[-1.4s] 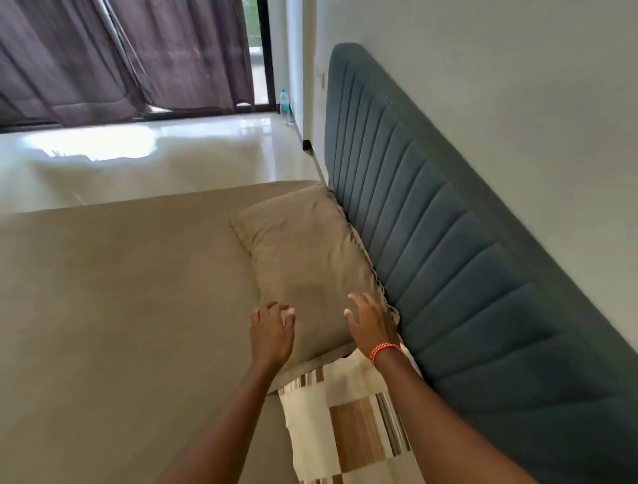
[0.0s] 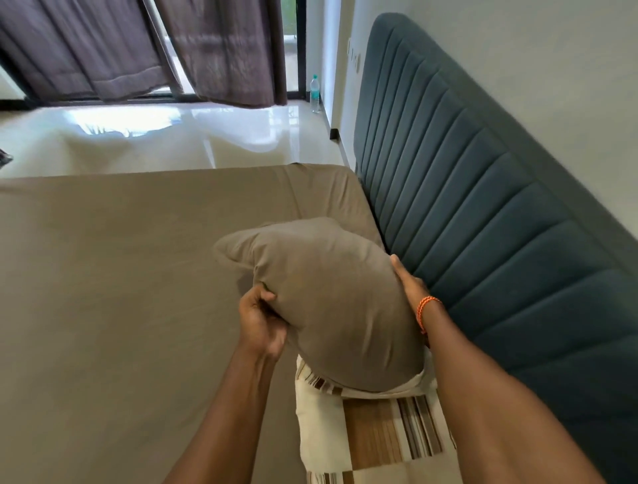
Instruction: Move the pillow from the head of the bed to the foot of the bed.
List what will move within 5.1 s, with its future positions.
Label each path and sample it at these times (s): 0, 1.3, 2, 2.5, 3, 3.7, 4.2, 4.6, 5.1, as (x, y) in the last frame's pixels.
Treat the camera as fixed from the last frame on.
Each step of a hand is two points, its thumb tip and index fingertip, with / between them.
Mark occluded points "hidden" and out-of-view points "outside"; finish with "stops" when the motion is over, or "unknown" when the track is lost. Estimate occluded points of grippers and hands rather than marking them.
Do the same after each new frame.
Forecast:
plain taupe pillow: (334, 299) outside outside outside outside stops
cream and brown checked pillow: (374, 439) (374, 439) (374, 439) (374, 439) (374, 439) (374, 439) outside outside outside
left hand: (277, 299)/(281, 279) outside outside outside outside outside outside outside outside
right hand: (394, 256)/(394, 274) outside outside outside outside outside outside outside outside

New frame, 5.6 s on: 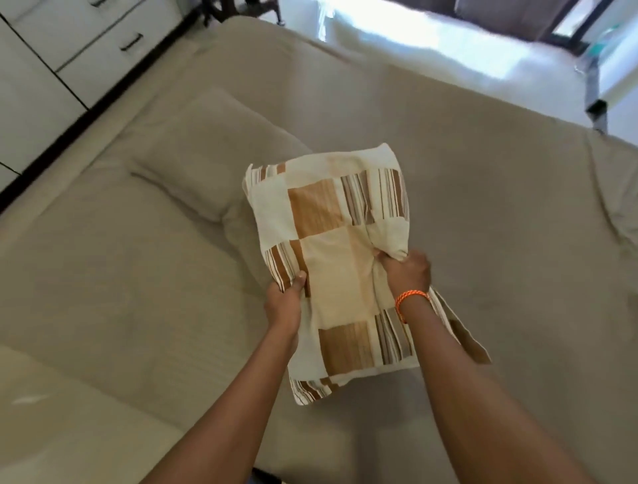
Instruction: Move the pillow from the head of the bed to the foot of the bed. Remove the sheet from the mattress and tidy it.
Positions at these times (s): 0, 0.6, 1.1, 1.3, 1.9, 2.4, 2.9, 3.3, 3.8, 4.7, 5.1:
cream and brown checked pillow: (341, 274) (235, 149) (240, 144) (239, 125) (249, 145) stops
taupe bed sheet: (459, 250) (459, 250) (459, 250) (459, 250) (459, 250) (459, 250) (459, 250) (459, 250) outside outside outside
left hand: (302, 273)/(299, 271) (221, 197)/(210, 207) (244, 190)/(254, 200) (263, 172)/(270, 181) (316, 258)/(317, 256) (474, 369)/(474, 366) outside outside outside outside outside
right hand: (373, 253)/(383, 258) (258, 188)/(269, 170) (263, 188)/(307, 197) (279, 160)/(312, 148) (332, 249)/(346, 243) (491, 401)/(492, 386) outside outside outside outside outside

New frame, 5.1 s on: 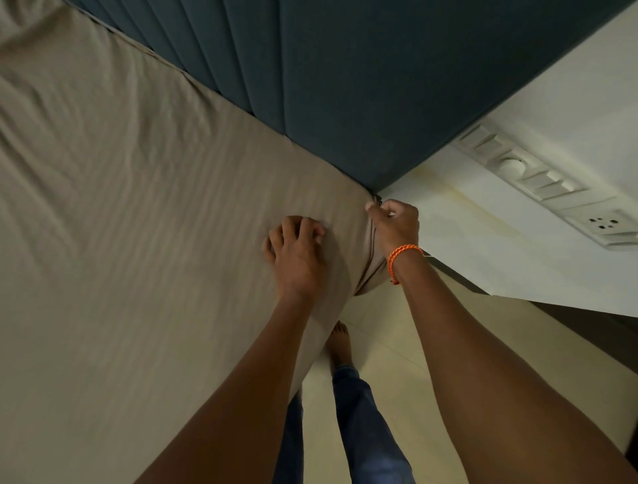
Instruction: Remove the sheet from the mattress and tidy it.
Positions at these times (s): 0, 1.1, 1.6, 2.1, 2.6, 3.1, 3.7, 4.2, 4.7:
taupe bed sheet: (140, 239) (9, 291) outside outside outside outside outside stops
left hand: (313, 236)/(316, 233) (198, 259)/(183, 253) unknown
right hand: (371, 204)/(380, 224) (237, 192)/(265, 183) unknown

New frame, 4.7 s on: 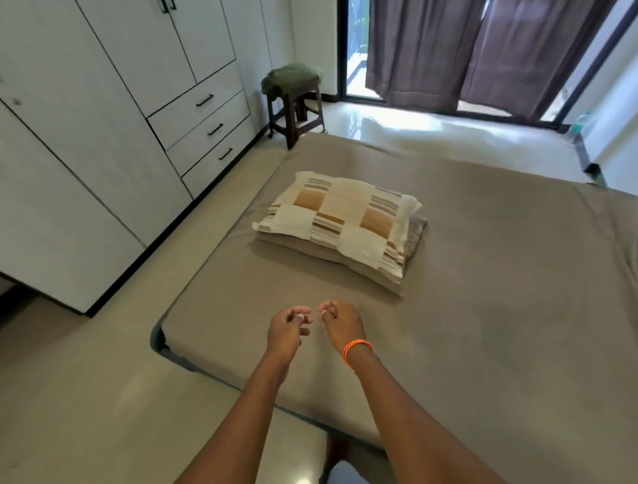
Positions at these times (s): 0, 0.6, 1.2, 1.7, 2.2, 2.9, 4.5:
taupe bed sheet: (459, 289) (459, 289) (459, 289) (459, 289) (459, 289) (206, 284) (251, 270)
left hand: (300, 320)/(312, 314) (216, 266)/(226, 265) (165, 269)/(171, 270) (124, 290)/(131, 292) (148, 293)/(148, 299) (172, 305)/(173, 299) (220, 276)/(218, 282)
right hand: (326, 314)/(319, 314) (237, 258)/(232, 259) (176, 254)/(171, 255) (131, 294)/(127, 292) (126, 312)/(127, 314) (170, 321)/(184, 318) (275, 274)/(285, 273)

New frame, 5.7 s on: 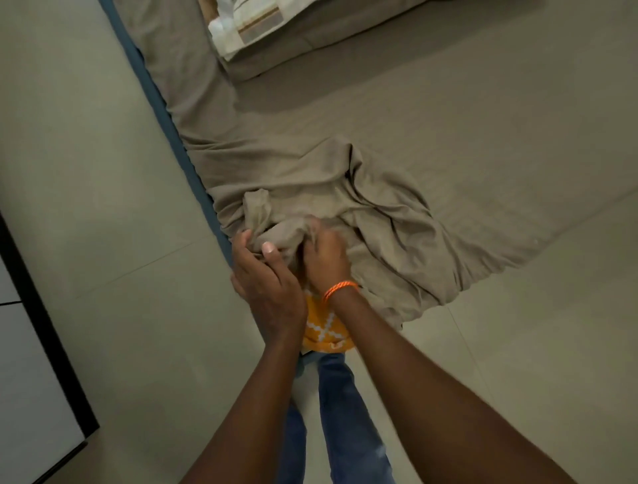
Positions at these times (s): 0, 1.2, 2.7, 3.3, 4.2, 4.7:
taupe bed sheet: (389, 150) (491, 134) outside stops
left hand: (263, 246)/(250, 233) (493, 157)/(486, 152) unknown
right hand: (304, 230)/(298, 223) (483, 232)/(469, 228) outside outside outside outside

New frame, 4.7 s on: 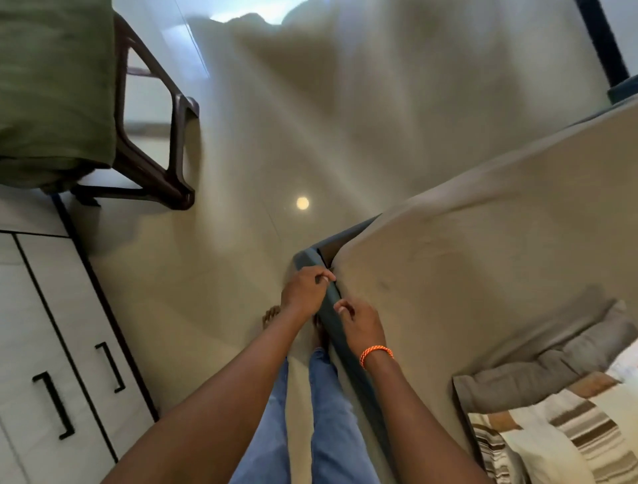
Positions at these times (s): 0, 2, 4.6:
taupe bed sheet: (508, 250) (478, 267) (530, 286)
left hand: (323, 275)/(336, 280) (370, 273)/(364, 258) (478, 292)/(482, 291)
right hand: (344, 309)/(335, 310) (410, 306)/(427, 291) (470, 323)/(479, 324)

